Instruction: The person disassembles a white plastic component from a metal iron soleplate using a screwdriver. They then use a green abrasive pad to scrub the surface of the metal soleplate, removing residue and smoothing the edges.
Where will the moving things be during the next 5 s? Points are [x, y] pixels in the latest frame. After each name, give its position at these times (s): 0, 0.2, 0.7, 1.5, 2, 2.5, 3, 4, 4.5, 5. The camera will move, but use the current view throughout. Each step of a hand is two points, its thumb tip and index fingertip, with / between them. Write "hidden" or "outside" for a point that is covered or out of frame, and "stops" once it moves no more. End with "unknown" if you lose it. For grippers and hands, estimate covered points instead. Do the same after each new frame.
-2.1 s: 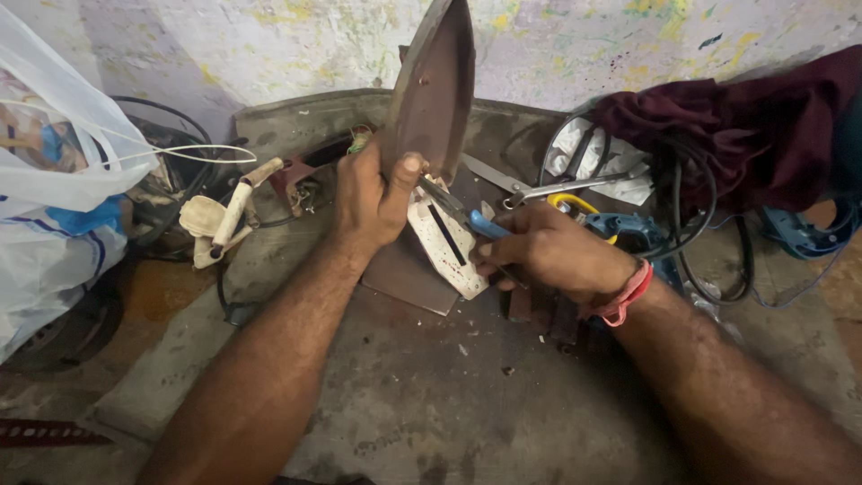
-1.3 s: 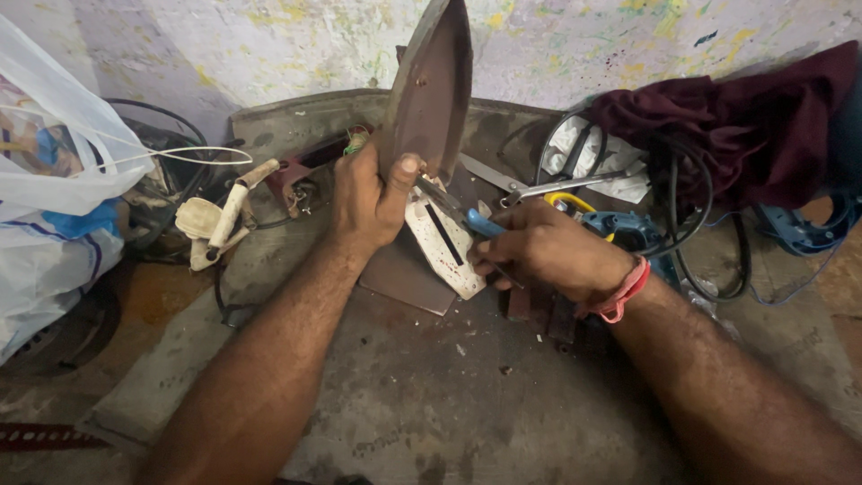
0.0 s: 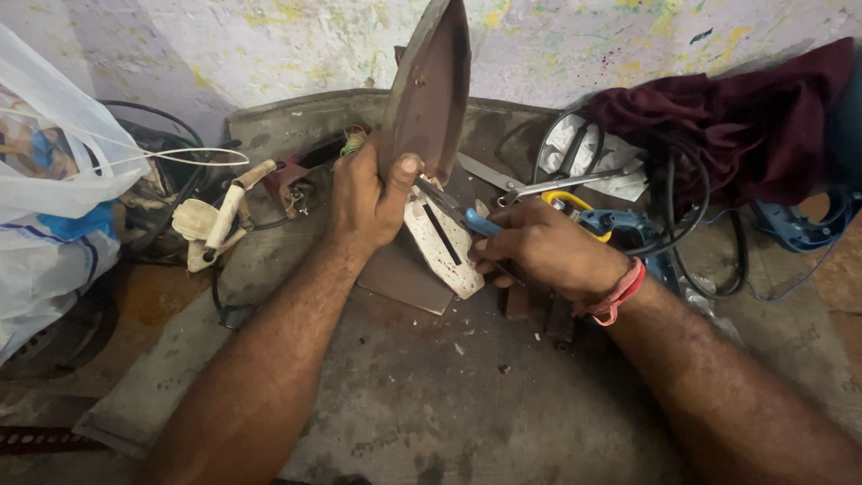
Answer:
brown metal iron soleplate: [426, 94] [426, 95] [433, 96] [413, 101] [433, 99] [437, 102] stops
white slotted iron component: [443, 245] [443, 246] [446, 245] [449, 247] [456, 271] stops
blue-handled pliers: [473, 218] [473, 219] [468, 226] [594, 179] [586, 184] stops
left hand: [410, 157]/[409, 144] [411, 156]/[410, 145] [416, 149]/[406, 132] [373, 138]/[395, 127] [415, 153]/[420, 163] [417, 160]/[422, 154] [420, 161]/[426, 153] [420, 165]/[429, 157] [420, 162]/[427, 155] [417, 163]/[426, 148]
right hand: [480, 246]/[476, 262] [479, 245]/[478, 259] [465, 266]/[475, 240] [565, 190]/[607, 177] [427, 194]/[436, 187] [432, 189]/[437, 186] [438, 190]/[447, 189] [434, 193]/[439, 184] stops

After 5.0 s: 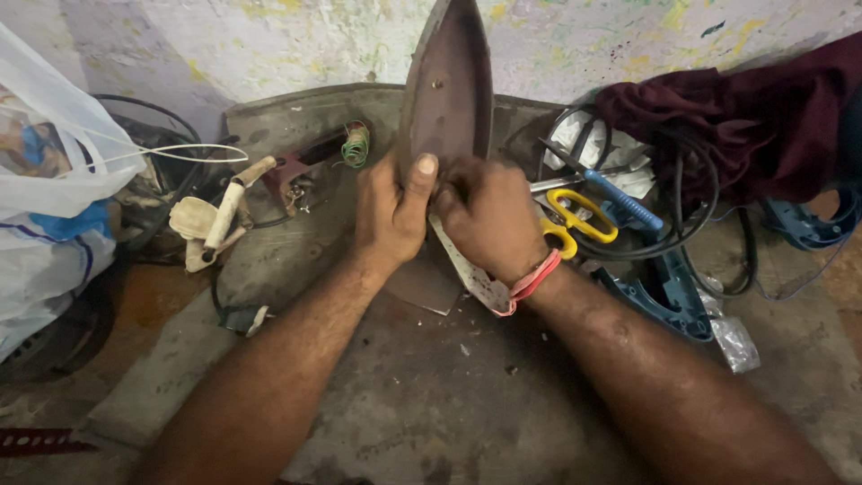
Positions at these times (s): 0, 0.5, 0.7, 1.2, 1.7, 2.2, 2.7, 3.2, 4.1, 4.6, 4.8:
brown metal iron soleplate: [448, 100] [449, 99] [449, 98] [449, 98] [449, 99] [434, 104] [428, 114] [431, 106] [438, 95] stops
white slotted iron component: [467, 271] [468, 270] [471, 265] [471, 265] [470, 267] [466, 246] [433, 271] [456, 258] [466, 272] hidden hidden
left hand: [427, 160]/[433, 144] [430, 161]/[435, 149] [428, 160]/[434, 146] [427, 162]/[435, 141] [431, 160]/[432, 150] [398, 142]/[419, 148] [372, 142]/[414, 141] [389, 141]/[422, 141] [421, 159]/[425, 137] stops
right hand: [440, 188]/[446, 179] [446, 186]/[447, 178] [446, 188]/[453, 180] [443, 190]/[453, 187] [448, 189]/[452, 184] [502, 177]/[503, 166] [491, 224]/[475, 203] [446, 195]/[450, 179] [431, 200]/[440, 176] [435, 195]/[443, 179] [438, 196]/[446, 180]

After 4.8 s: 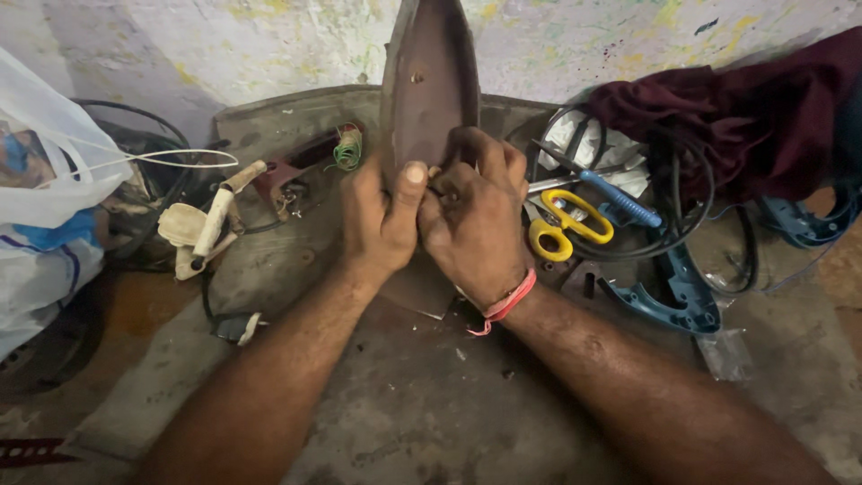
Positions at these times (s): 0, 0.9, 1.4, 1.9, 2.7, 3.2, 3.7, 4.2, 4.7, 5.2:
brown metal iron soleplate: [431, 98] [427, 100] [420, 102] [424, 101] [400, 106] [378, 103] [351, 93] [336, 89] [342, 129] [340, 131]
white slotted iron component: hidden [467, 280] hidden hidden [489, 279] [485, 260] [469, 252] [465, 253] [472, 261] [476, 235]
left hand: [418, 166]/[417, 146] [416, 160]/[419, 156] [412, 160]/[418, 145] [419, 164]/[420, 147] [427, 175]/[428, 140] [409, 162]/[415, 148] [389, 150]/[386, 128] [373, 135]/[372, 122] [353, 133]/[349, 136] [352, 139]/[267, 91]
right hand: [431, 200]/[439, 184] [435, 198]/[441, 187] [431, 201]/[440, 174] [434, 197]/[438, 178] [443, 186]/[449, 172] [444, 195]/[468, 145] [470, 223]/[470, 192] [472, 211]/[440, 172] [460, 205]/[440, 167] [490, 177]/[484, 125]

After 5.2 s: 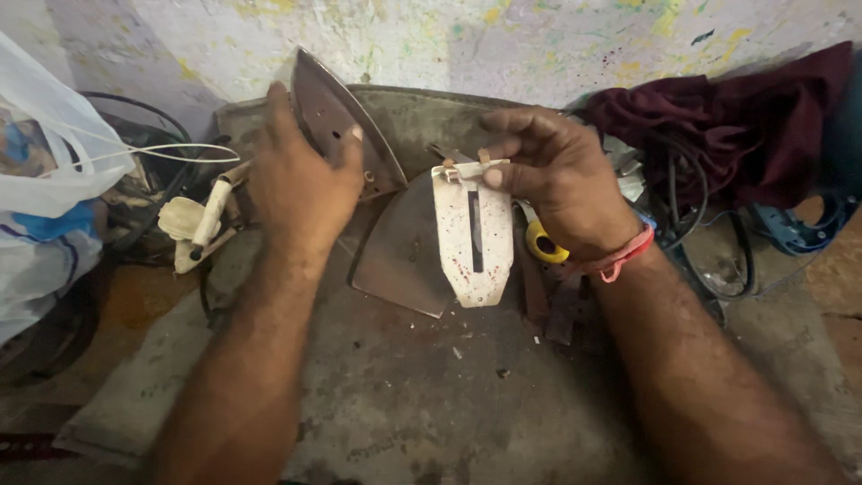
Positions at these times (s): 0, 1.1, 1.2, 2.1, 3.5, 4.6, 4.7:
white slotted iron component: [474, 232] [450, 240] [450, 238] [447, 246] stops
left hand: [354, 137]/[270, 87] [452, 195]/[447, 161] [455, 198]/[451, 172] [460, 198]/[459, 196] stops
right hand: [488, 175]/[483, 125] [472, 200]/[460, 169] [471, 197]/[462, 167] [462, 186]/[462, 160] [466, 197]/[466, 161] [471, 168]/[478, 174] [471, 168]/[478, 174]

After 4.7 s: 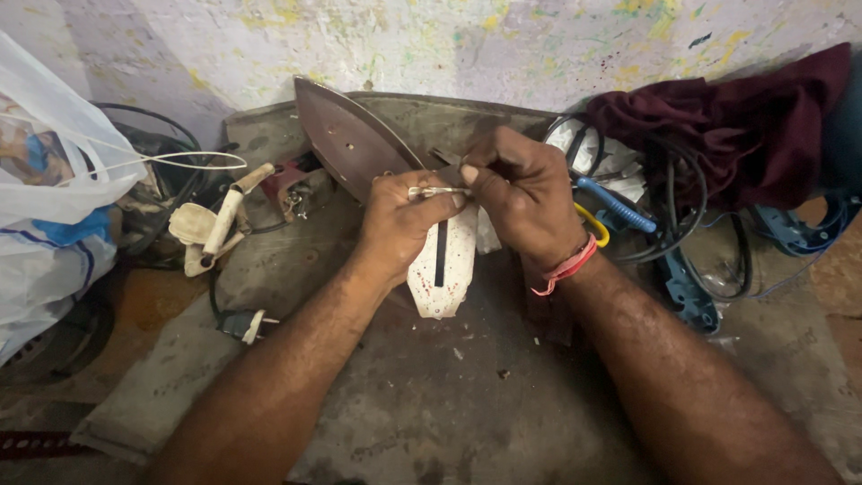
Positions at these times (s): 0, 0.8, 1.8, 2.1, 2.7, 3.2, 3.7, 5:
left hand: [461, 197]/[455, 204] [460, 203]/[464, 201] [459, 203]/[453, 210] [461, 205]/[459, 208] [462, 204]/[461, 208] [462, 208]/[461, 208] [451, 188]/[453, 181] [455, 197]/[450, 204]
right hand: [466, 171]/[473, 176] [467, 172]/[473, 180] [467, 190]/[471, 193] [467, 183]/[470, 194] [470, 174]/[471, 174] [475, 164]/[477, 166] [484, 156]/[491, 159] [468, 176]/[472, 177]

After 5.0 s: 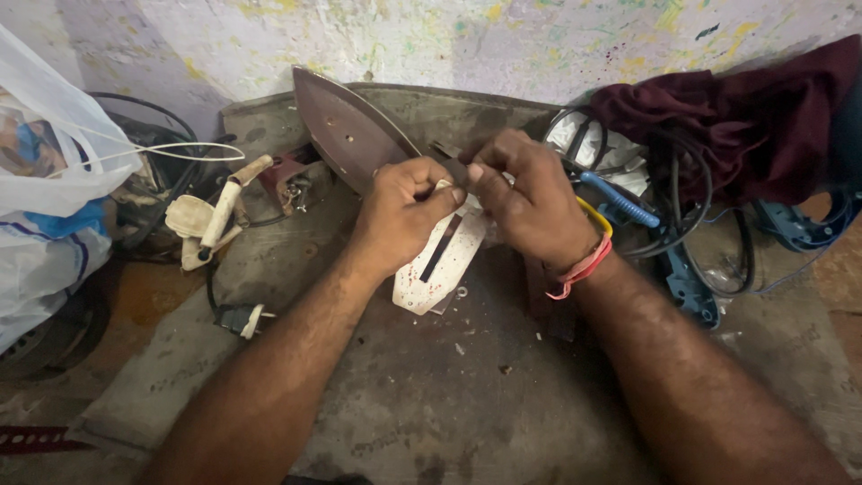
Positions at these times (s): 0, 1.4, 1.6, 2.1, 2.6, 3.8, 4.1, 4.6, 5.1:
white slotted iron component: [440, 248] [445, 250] [444, 250] [441, 248] [445, 249] [461, 222] stops
left hand: [460, 191]/[455, 198] [460, 193]/[457, 198] [460, 194]/[455, 200] [456, 191]/[455, 194] [459, 194]/[456, 198] [451, 184]/[450, 180] stops
right hand: [474, 170]/[478, 171] [461, 175]/[474, 179] [458, 176]/[466, 179] [474, 173]/[475, 170] [477, 168]/[476, 165] [475, 176]/[486, 154] [473, 177]/[480, 151] [472, 173]/[491, 140] [475, 172]/[496, 141]

